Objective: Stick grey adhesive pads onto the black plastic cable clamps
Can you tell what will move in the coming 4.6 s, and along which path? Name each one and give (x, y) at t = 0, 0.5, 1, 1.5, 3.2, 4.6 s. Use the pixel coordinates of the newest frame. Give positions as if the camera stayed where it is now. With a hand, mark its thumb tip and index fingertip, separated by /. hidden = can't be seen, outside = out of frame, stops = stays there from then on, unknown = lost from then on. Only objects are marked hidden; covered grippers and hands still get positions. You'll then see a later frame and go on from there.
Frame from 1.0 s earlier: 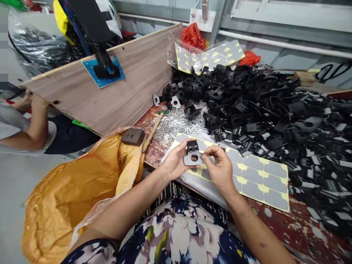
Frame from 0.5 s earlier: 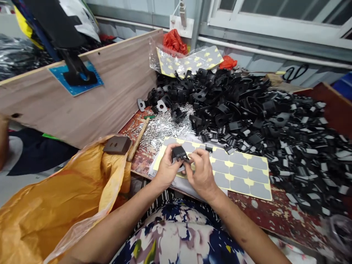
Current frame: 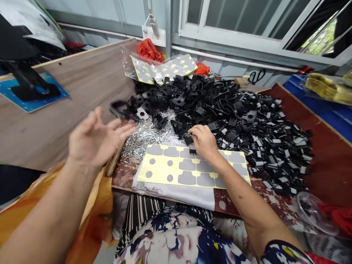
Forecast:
black plastic cable clamp: (121, 110) (140, 115) stops
black plastic cable clamp: (188, 138) (174, 139) (155, 151) (166, 159) (113, 97) hidden
black plastic cable clamp: hidden hidden hidden hidden (176, 143) (143, 167)
grey adhesive pad: hidden hidden (170, 153) (168, 165) hidden hidden
left hand: (110, 118)/(111, 109) (164, 147)/(170, 143) (159, 150)/(152, 144) (159, 148)/(166, 147) (118, 119)/(108, 109) (149, 167)/(149, 153)
right hand: (193, 137)/(185, 135) (183, 144)/(178, 144) (179, 158)/(175, 159) (177, 161)/(179, 157) (182, 141)/(178, 137) (159, 150)/(164, 142)

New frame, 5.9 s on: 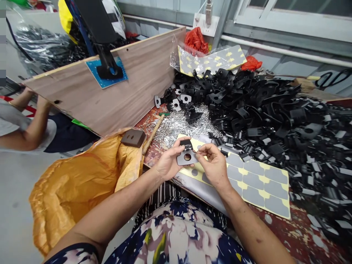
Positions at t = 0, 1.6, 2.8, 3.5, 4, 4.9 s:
yellow backing sheet of grey pads: (237, 176) (192, 151) (212, 158) stops
black plastic cable clamp: hidden hidden (194, 149) (200, 157) (199, 157) hidden
grey adhesive pad: hidden hidden (191, 167) (200, 164) (198, 163) hidden
left hand: (186, 148)/(189, 140) (145, 166)/(152, 159) (197, 151)/(195, 140) (201, 147)/(205, 146) (203, 151)/(204, 146) (173, 107)/(172, 107)
right hand: (196, 153)/(200, 151) (191, 142)/(187, 138) (202, 181)/(195, 176) (211, 161)/(215, 160) (209, 161)/(211, 161) (202, 116)/(197, 114)

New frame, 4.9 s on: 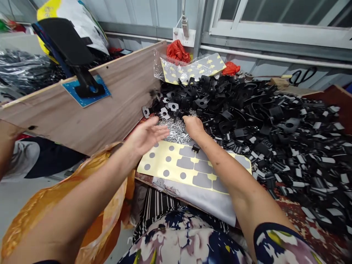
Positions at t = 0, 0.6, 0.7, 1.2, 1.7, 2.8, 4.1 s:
black plastic cable clamp: (184, 117) (177, 150) (177, 149) (184, 157) (186, 158) (185, 156) (167, 159)
grey adhesive pad: hidden (185, 162) (185, 162) (190, 166) (187, 165) (187, 166) (169, 165)
left hand: (157, 118)/(158, 118) (181, 152)/(177, 140) (181, 152)/(176, 139) (182, 147)/(187, 146) (183, 147)/(190, 147) (191, 160)/(186, 149) (173, 161)/(171, 157)
right hand: (190, 122)/(185, 120) (197, 170)/(190, 167) (196, 171)/(191, 171) (198, 162)/(200, 158) (196, 160)/(200, 158) (194, 163)/(191, 161) (191, 176)/(189, 178)

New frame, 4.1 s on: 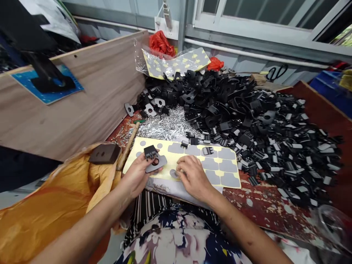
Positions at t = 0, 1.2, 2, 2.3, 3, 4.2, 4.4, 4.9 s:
black plastic cable clamp: hidden (158, 144) (161, 143) (166, 149) (175, 154) hidden hidden hidden
black plastic cable clamp: hidden hidden hidden hidden hidden (228, 125) (200, 148) (200, 160)
grey adhesive pad: hidden hidden (176, 153) (180, 159) (176, 160) hidden hidden hidden
left hand: (159, 159)/(158, 155) (160, 141)/(155, 132) (165, 144)/(160, 137) (167, 141)/(166, 137) (173, 143)/(176, 143) (178, 141)/(174, 123) (197, 154)/(200, 135) (203, 161)/(200, 149)
right hand: (179, 172)/(177, 175) (168, 148)/(162, 148) (185, 157)/(180, 159) (188, 155)/(190, 150) (186, 155)/(186, 153) (222, 129)/(222, 124) (200, 147)/(203, 143) (204, 186)/(199, 185)

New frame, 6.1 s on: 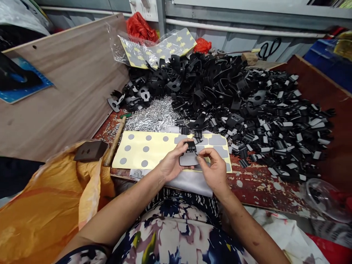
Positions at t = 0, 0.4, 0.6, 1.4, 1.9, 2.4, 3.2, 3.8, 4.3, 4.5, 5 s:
black plastic cable clamp: (189, 153) (188, 151) (183, 152) (156, 140) (137, 115) hidden hidden hidden hidden hidden hidden
black plastic cable clamp: hidden hidden hidden hidden (198, 139) (179, 148) (171, 143) (183, 151) (180, 150) (177, 151) (182, 151)
grey adhesive pad: (189, 159) (189, 162) (186, 163) (160, 146) (140, 120) hidden hidden hidden hidden hidden hidden
grey adhesive pad: hidden hidden hidden hidden hidden hidden (190, 161) (183, 156) (182, 158) stops
left hand: (190, 145)/(193, 142) (195, 155)/(189, 143) (192, 156)/(185, 144) (164, 141)/(161, 138) (136, 115)/(131, 103) (185, 145)/(184, 135) (175, 140)/(171, 132) (177, 139)/(182, 137) (186, 150)/(180, 139) (184, 151)/(177, 142) (185, 153)/(181, 144)
right hand: (199, 156)/(200, 156) (197, 160)/(195, 152) (193, 158)/(199, 145) (192, 164)/(189, 166) (198, 144)/(193, 133) (194, 151)/(184, 150) (196, 155)/(200, 149) (192, 150)/(194, 149) (190, 154)/(189, 152) (186, 157)/(184, 149) (192, 153)/(188, 151)

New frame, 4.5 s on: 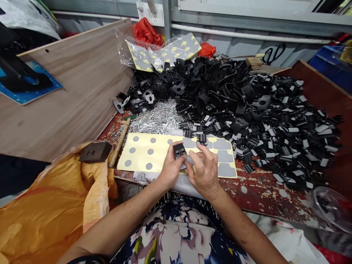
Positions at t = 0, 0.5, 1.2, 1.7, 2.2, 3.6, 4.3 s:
black plastic cable clamp: (180, 154) (185, 155) (164, 149) (115, 76) (128, 85) stops
black plastic cable clamp: hidden hidden hidden (242, 125) (189, 148) (183, 151) (180, 152)
grey adhesive pad: (185, 162) (186, 162) (167, 155) (121, 80) (128, 85) stops
left hand: (188, 155)/(181, 146) (190, 157)/(186, 148) (172, 150)/(170, 146) (125, 96)/(117, 85) (191, 150)/(190, 136) (178, 139)/(186, 139) (183, 147)/(184, 139)
right hand: (191, 161)/(189, 153) (196, 157)/(192, 155) (192, 166)/(189, 168) (235, 128)/(236, 119) (200, 149)/(199, 143) (195, 154)/(195, 148) (194, 155)/(190, 151)

